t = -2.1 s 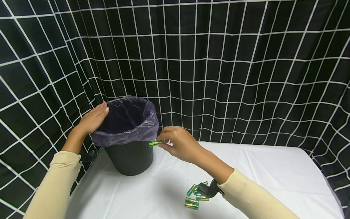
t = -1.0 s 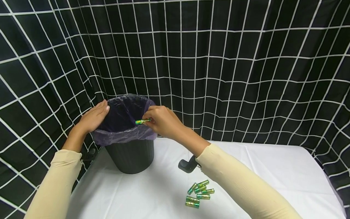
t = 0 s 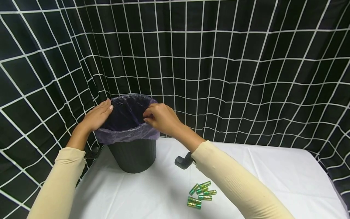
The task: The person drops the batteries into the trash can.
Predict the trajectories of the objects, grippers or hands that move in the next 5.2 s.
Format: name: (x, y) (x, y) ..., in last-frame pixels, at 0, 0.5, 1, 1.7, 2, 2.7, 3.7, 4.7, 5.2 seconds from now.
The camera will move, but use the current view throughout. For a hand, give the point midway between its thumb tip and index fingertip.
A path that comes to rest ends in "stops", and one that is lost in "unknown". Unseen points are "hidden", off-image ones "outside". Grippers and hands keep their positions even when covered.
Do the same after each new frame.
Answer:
right hand: (155, 117) (164, 125) (175, 138) (189, 157) (194, 165) (201, 183) (200, 192) (200, 200) (200, 205)

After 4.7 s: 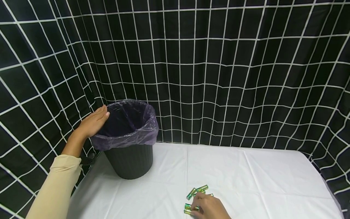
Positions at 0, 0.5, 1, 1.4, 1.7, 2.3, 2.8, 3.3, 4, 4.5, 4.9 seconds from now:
green and gold battery: (191, 213) (191, 215) (190, 214) (190, 212) (190, 209) (189, 206) (187, 198) (182, 186) (174, 172) (167, 160) (161, 151)
right hand: (197, 204) (197, 209) (195, 206) (195, 202) (196, 199) (195, 196) (193, 188) (189, 178) (182, 164) (177, 153) (172, 144)

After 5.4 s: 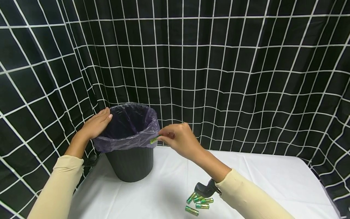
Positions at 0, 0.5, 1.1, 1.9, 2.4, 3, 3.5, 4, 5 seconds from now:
green and gold battery: (155, 140) (148, 129) (146, 125) hidden hidden hidden hidden hidden hidden
right hand: (168, 134) (162, 125) (158, 121) (160, 124) (164, 133) (175, 148) (183, 160) (191, 170) (194, 195)

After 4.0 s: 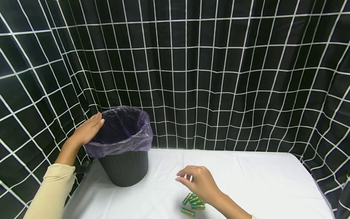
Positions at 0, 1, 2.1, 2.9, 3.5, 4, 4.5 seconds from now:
right hand: (184, 171) (188, 196) (190, 201) (186, 209) (187, 213) (186, 210) (186, 207)

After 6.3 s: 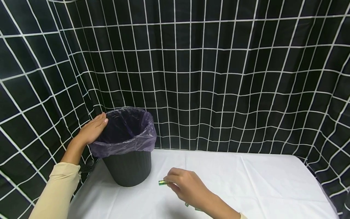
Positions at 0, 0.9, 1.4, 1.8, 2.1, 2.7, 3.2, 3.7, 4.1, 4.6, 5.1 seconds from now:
green and gold battery: (165, 182) (153, 158) (149, 149) (143, 141) (138, 137) (133, 132) (130, 128) hidden hidden hidden hidden
right hand: (175, 175) (164, 154) (158, 145) (153, 139) (149, 135) (145, 131) (141, 126) (141, 125) (143, 127) (150, 130) (163, 136)

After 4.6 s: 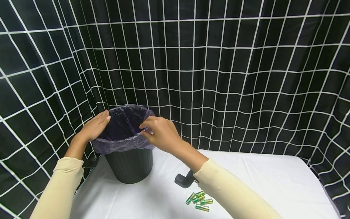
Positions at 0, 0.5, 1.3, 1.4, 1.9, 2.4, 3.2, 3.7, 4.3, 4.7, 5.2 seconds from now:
right hand: (152, 128) (165, 135) (190, 153) (192, 156) (198, 171) (204, 183) (209, 188) (208, 192) (208, 199) (208, 201) (208, 203)

